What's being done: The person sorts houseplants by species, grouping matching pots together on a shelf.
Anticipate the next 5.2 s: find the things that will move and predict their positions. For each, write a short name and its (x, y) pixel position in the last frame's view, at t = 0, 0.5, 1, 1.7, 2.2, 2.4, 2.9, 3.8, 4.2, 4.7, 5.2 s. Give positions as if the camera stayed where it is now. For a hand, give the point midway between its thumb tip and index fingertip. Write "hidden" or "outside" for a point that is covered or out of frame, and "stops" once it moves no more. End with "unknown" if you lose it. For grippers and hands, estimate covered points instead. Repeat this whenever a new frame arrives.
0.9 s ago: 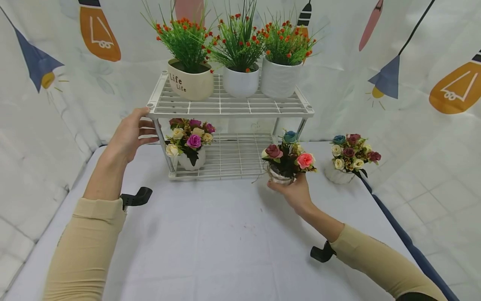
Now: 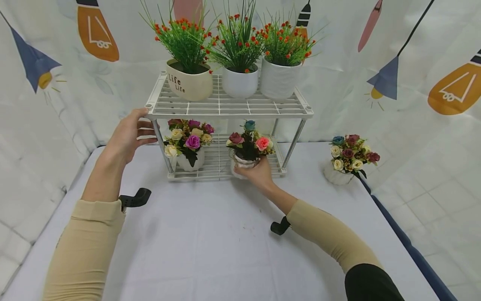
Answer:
white pot with coral-pink, mauve and blue roses: (248, 151) (238, 145) (232, 143) stops
white pot with cream, burgundy and blue roses: (347, 160) (347, 160) (347, 160) (347, 160) (347, 160) (347, 160) (347, 160) (348, 159) (348, 160) (341, 159) (323, 163)
right hand: (237, 158) (227, 151) (220, 152) (240, 163) (281, 172) (297, 175) (340, 175) (344, 165) (341, 166) (329, 166) (308, 171)

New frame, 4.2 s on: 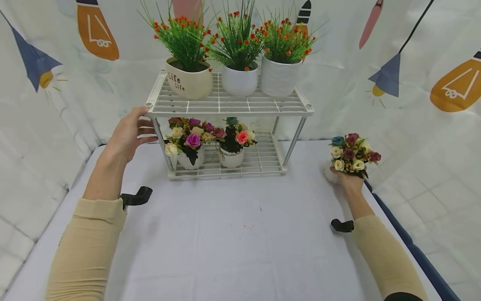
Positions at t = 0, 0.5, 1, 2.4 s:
white pot with cream, burgundy and blue roses: (349, 158) (342, 157) (324, 161) (265, 142)
right hand: (342, 164) (330, 164) (309, 169) (256, 145)

